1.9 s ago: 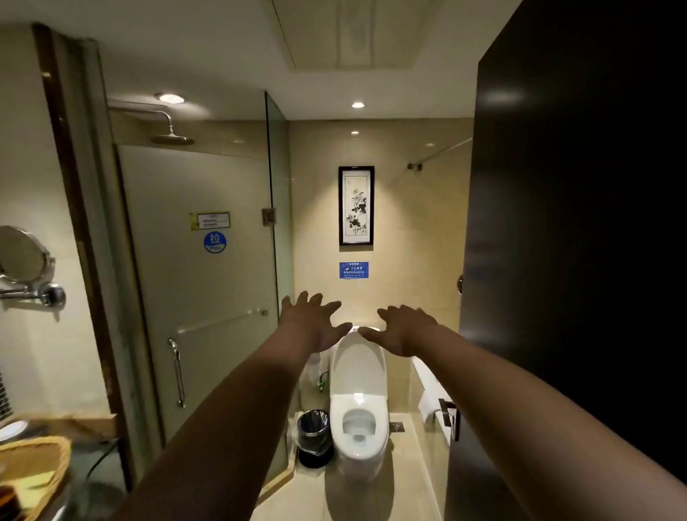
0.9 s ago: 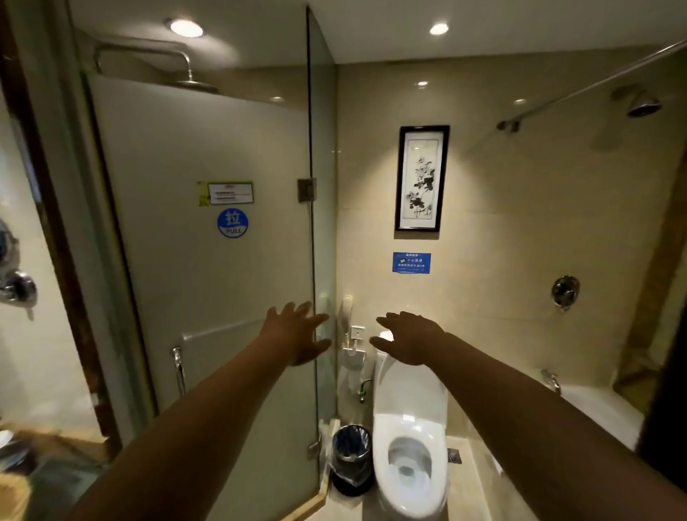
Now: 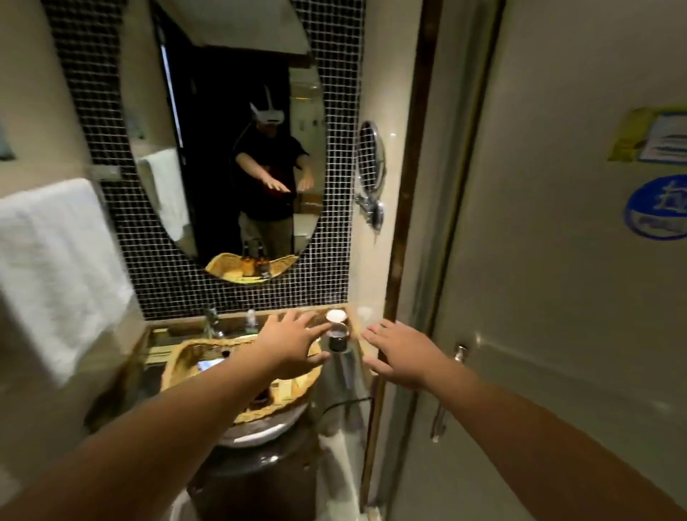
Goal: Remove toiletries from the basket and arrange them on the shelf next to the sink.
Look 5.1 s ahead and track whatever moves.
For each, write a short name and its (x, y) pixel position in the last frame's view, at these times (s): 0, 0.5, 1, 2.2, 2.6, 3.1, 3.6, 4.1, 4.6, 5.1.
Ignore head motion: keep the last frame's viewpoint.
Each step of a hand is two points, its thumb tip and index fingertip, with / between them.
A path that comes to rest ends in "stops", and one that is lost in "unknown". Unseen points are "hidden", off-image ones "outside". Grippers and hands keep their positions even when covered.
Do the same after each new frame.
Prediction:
small round white soap: hidden (255, 363) (255, 363) hidden hidden (261, 364) (261, 349) (276, 309) (298, 303) (305, 320)
small round white soap: hidden (268, 358) (268, 358) hidden hidden (267, 361) (273, 349) (285, 314) (305, 315) (317, 323)
left hand: (332, 354)/(331, 320) (249, 314)/(250, 296) (231, 313)/(230, 302) (228, 374)/(236, 363) (260, 363)/(261, 358) (262, 370)/(265, 359) (260, 356)/(265, 347) (277, 313)/(279, 307) (296, 309)/(304, 301) (302, 323)/(313, 319)
right hand: (362, 355)/(359, 326) (264, 302)/(267, 285) (239, 303)/(238, 292) (253, 365)/(249, 360) (271, 376)/(265, 357) (271, 367)/(268, 357) (277, 368)/(269, 347) (291, 323)/(288, 312) (306, 328)/(307, 311) (319, 336)/(318, 320)

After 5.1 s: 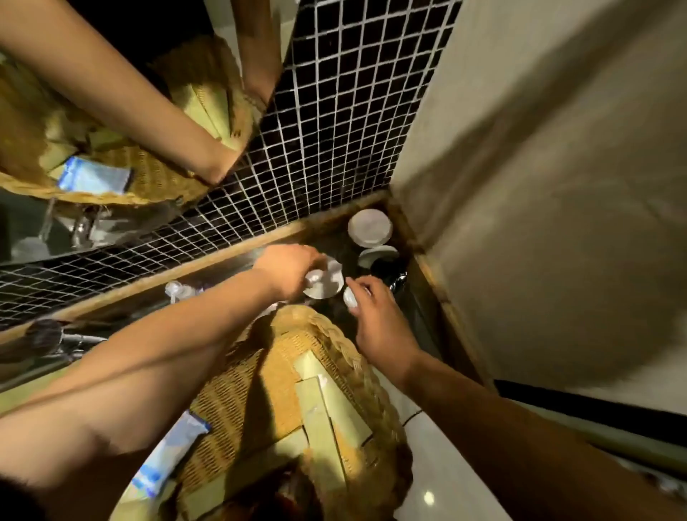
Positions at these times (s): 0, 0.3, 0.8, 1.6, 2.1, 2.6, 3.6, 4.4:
small round white soap: (352, 297) (350, 300) (353, 302) (358, 305) (326, 283) (322, 280) (315, 274) (317, 276)
left hand: (310, 280)/(330, 261) (315, 280)/(333, 266) (319, 283)/(333, 271) (309, 290)/(331, 278) (262, 294)/(280, 264) (266, 296)/(278, 279) (275, 300)/(285, 290) (276, 301)/(287, 287)
right hand: (362, 320)/(350, 279) (359, 318)/(342, 284) (346, 320)/(347, 295) (367, 322)/(350, 302) (324, 307)/(315, 270) (332, 297)/(309, 262) (320, 325)/(322, 272) (330, 309)/(322, 271)

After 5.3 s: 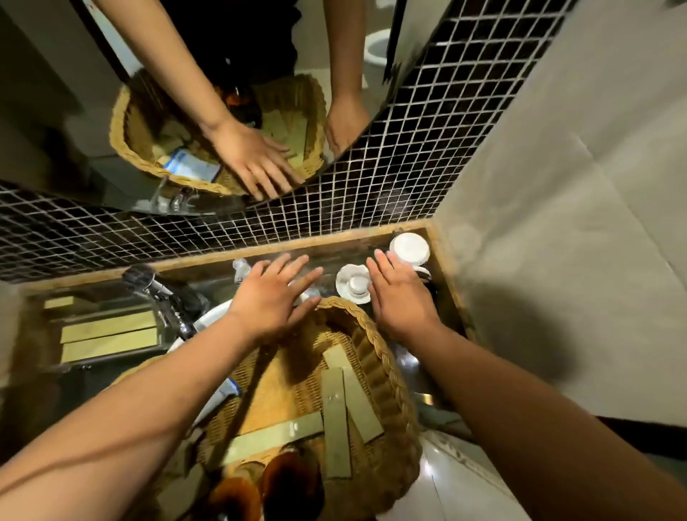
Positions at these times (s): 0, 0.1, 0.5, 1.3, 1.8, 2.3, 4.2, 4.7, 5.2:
blue and white packet: (216, 400) (216, 400) (216, 400) (188, 408) (199, 396) (260, 375) (83, 305) (121, 298) (126, 294)
left hand: (318, 295)/(319, 267) (307, 299)/(308, 271) (253, 341)/(259, 300) (176, 445)/(160, 417) (187, 437)/(173, 399) (240, 401)/(233, 374) (40, 315)/(52, 299) (88, 290)/(98, 284) (100, 298)/(112, 285)
right hand: (370, 282)/(371, 257) (364, 284)/(367, 256) (298, 334)/(301, 292) (198, 424)/(174, 391) (211, 420)/(178, 386) (262, 407)/(258, 354) (93, 365)/(64, 300) (108, 345)/(111, 285) (100, 339)/(107, 290)

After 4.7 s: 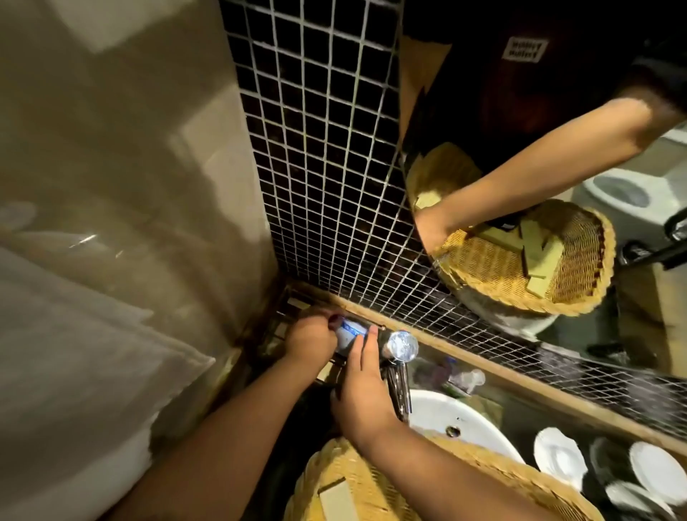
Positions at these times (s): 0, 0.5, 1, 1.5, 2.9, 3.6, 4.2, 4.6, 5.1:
small tan box: hidden hidden hidden hidden hidden (344, 514) (434, 507) (439, 508) (443, 499)
left hand: (337, 316)/(340, 311) (338, 326)/(347, 317) (322, 367)/(337, 322) (327, 356)/(339, 319) (371, 520)/(378, 464) outside/(360, 494) outside/(439, 475) outside/(437, 487) (391, 504)/(389, 454)
right hand: (338, 385)/(367, 330) (335, 374)/(357, 330) (336, 367)/(361, 323) (337, 365)/(362, 326) outside/(401, 463) outside/(385, 484) outside/(476, 491) outside/(466, 488) outside/(434, 483)

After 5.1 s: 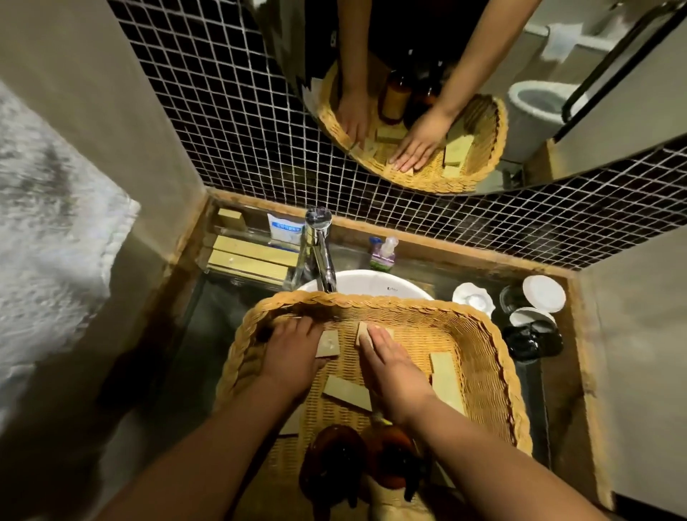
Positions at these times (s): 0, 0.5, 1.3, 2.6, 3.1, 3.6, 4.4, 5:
small tan box: (370, 335) (372, 346) (385, 336) (360, 311) (382, 310) (359, 265) (258, 234) (248, 222)
small tan box: (325, 343) (330, 346) (330, 347) (323, 362) (338, 351) (312, 243) (233, 223) (234, 225)
left hand: (330, 351)/(326, 317) (328, 354)/(335, 320) (327, 359)/(334, 326) (311, 380)/(335, 354) (330, 362)/(349, 345) (317, 258)/(327, 222) (239, 236)/(226, 209) (237, 224)/(232, 215)
right hand: (372, 381)/(363, 328) (378, 384)/(370, 327) (391, 375)/(381, 340) (364, 326)/(356, 297) (397, 330)/(379, 291) (369, 286)/(349, 247) (264, 240)/(255, 215) (240, 225)/(240, 206)

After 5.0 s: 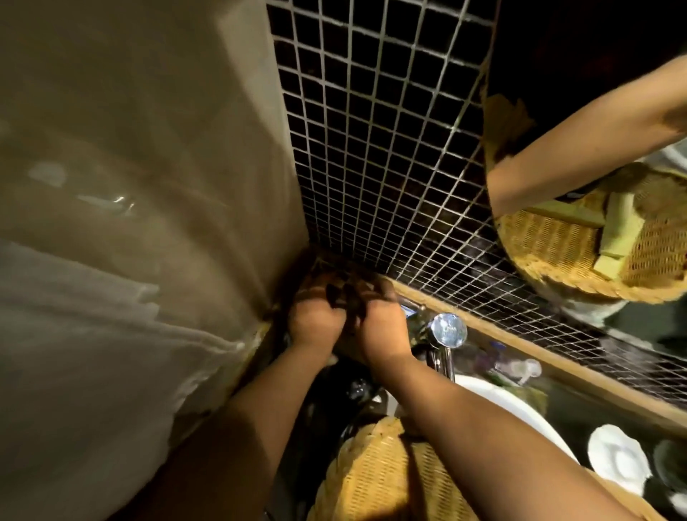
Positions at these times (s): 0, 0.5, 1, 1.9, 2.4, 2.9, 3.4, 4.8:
small tan box: (334, 294) (332, 285) (330, 276) stops
small tan box: outside outside outside outside outside outside hidden (442, 498)
left hand: (340, 297)/(334, 282) (336, 309)/(334, 292) (337, 334)/(335, 304) (339, 335)/(336, 306) (368, 362)/(361, 333) outside/(409, 475) outside (432, 484)/(470, 466)
right hand: (345, 305)/(347, 279) (342, 316)/(350, 286) (349, 328)/(349, 295) (338, 333)/(343, 290) (385, 363)/(388, 307) (433, 491)/(420, 427) outside/(432, 504) (447, 485)/(457, 465)

